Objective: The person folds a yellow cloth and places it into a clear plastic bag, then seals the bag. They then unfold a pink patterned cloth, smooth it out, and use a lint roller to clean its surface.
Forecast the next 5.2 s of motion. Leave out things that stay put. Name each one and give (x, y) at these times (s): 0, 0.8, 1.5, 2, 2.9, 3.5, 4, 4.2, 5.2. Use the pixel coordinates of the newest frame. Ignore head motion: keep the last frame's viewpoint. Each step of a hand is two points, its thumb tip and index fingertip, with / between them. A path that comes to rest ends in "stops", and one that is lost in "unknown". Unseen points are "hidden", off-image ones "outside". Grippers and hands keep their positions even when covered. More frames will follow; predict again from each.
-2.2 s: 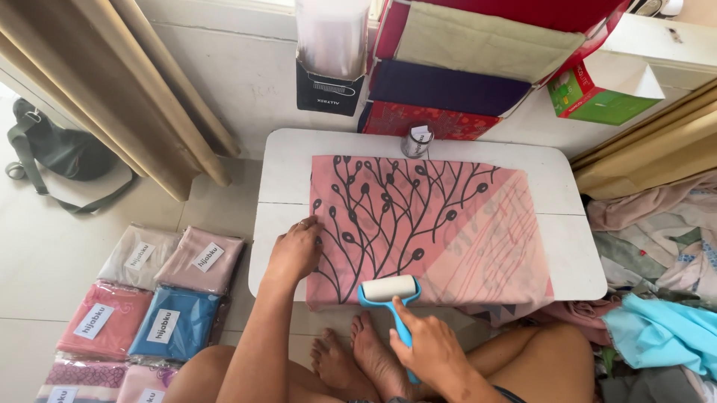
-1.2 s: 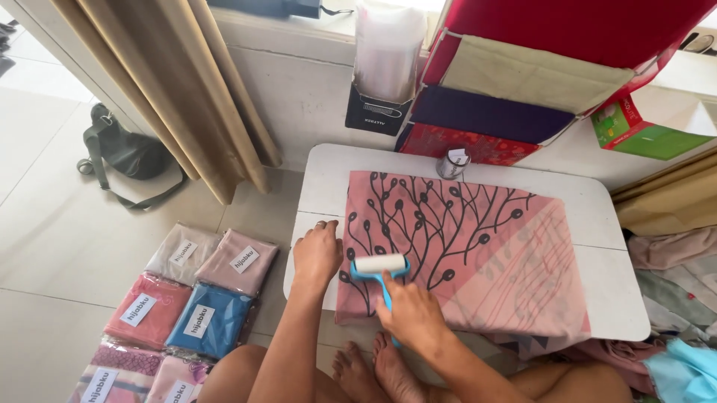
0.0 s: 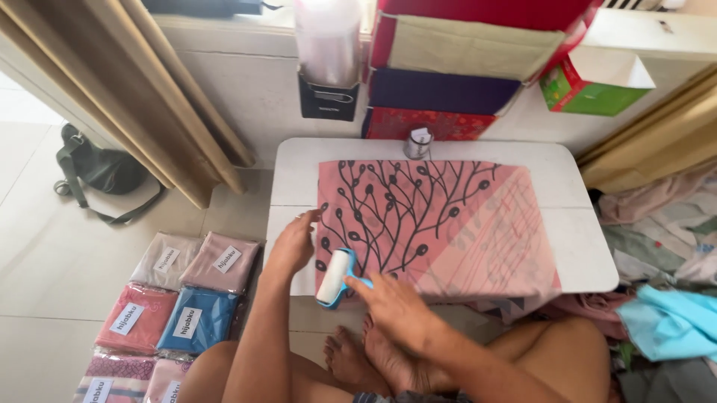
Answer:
blue lint roller with white roll: (338, 279) (528, 263) (529, 244) (507, 160) (499, 219) (493, 212) (501, 244) (493, 200) (481, 284)
left hand: (303, 239)/(320, 212) (313, 271)/(323, 228) (323, 272)/(324, 230) (317, 271)/(324, 233) (327, 271)/(333, 236) (325, 272)/(332, 238) (325, 265)/(335, 237) (328, 267)/(334, 236) (319, 274)/(328, 241)
right hand: (368, 299)/(348, 277) (564, 274)/(547, 260) (541, 270)/(542, 249) (509, 180)/(513, 163) (506, 239)/(509, 224) (498, 243)/(503, 221) (510, 269)/(511, 249) (499, 217)/(501, 201) (492, 319)/(490, 293)

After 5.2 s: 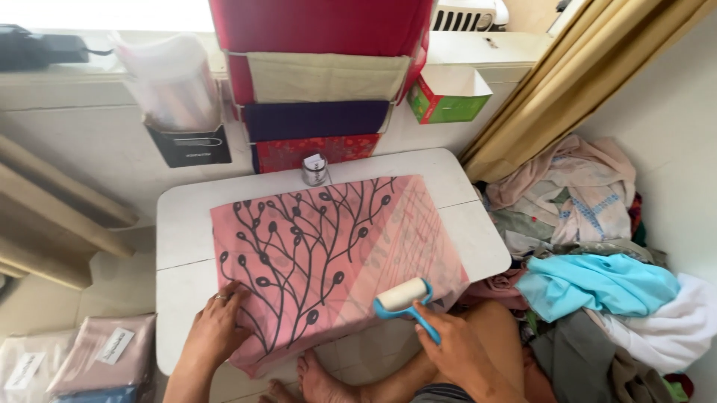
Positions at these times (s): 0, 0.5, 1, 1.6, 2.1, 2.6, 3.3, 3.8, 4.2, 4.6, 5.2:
blue lint roller with white roll: (403, 299) (341, 195) (369, 285) (321, 226) (323, 252) (313, 293) (283, 243) (300, 328) (250, 250) (238, 208) (259, 336)
left hand: (241, 332)/(245, 293) (247, 331)/(248, 292) (249, 324)/(248, 287) (248, 326)/(250, 288) (246, 311)/(247, 284) (237, 321)/(238, 284) (234, 314)/(235, 289) (220, 314)/(229, 281) (202, 315)/(207, 276) (198, 310)/(206, 274) (197, 300)/(201, 272)
right hand: (419, 330)/(414, 304) (350, 215)/(350, 197) (379, 319)/(378, 290) (328, 250)/(331, 228) (327, 282)/(330, 253) (321, 318)/(321, 292) (285, 272)/(293, 249) (314, 364)/(310, 331) (252, 273)/(258, 254) (237, 232)/(246, 211) (265, 378)/(269, 337)

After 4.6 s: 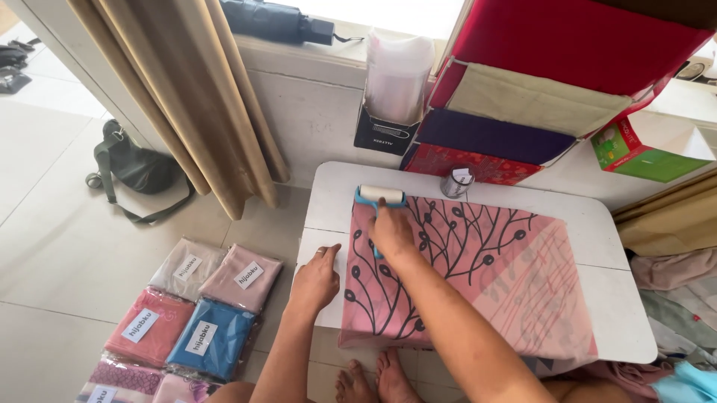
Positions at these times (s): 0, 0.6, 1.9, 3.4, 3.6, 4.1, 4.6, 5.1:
blue lint roller with white roll: (380, 198) (368, 320) (455, 218) (551, 232) (563, 278) (573, 314) (582, 349) (538, 333)
left hand: (325, 276)/(337, 246) (326, 267)/(335, 244) (350, 268)/(355, 248) (368, 270)/(367, 237) (364, 269)/(366, 237) (356, 309)/(358, 269) (343, 313)/(360, 269) (338, 326)/(363, 268)
right hand: (373, 220)/(383, 204) (365, 360)/(375, 324) (491, 227)/(476, 209) (555, 261)/(560, 239) (568, 314)/(573, 290) (582, 342)/(586, 322) (596, 383)/(597, 357) (580, 351)/(561, 326)

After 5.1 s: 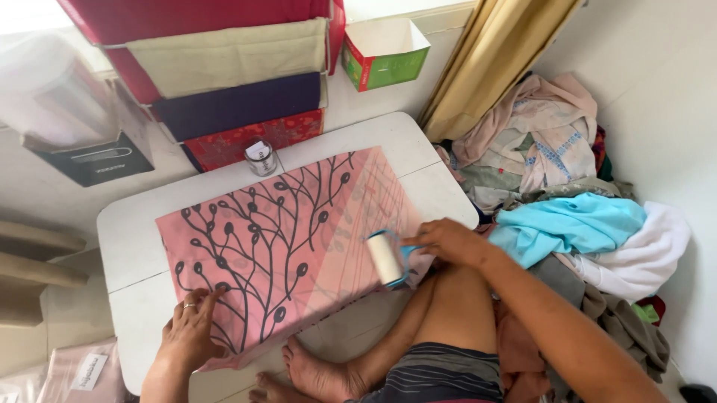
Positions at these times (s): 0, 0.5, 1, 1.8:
blue lint roller with white roll: (389, 257) (418, 240) (255, 321) (221, 308)
left hand: (220, 359)/(219, 289) (210, 340)/(212, 294) (193, 317)/(184, 288) (145, 309)/(122, 286)
right hand: (424, 253)/(402, 241) (451, 238)/(434, 231) (285, 314)/(264, 310) (244, 336)/(236, 299)

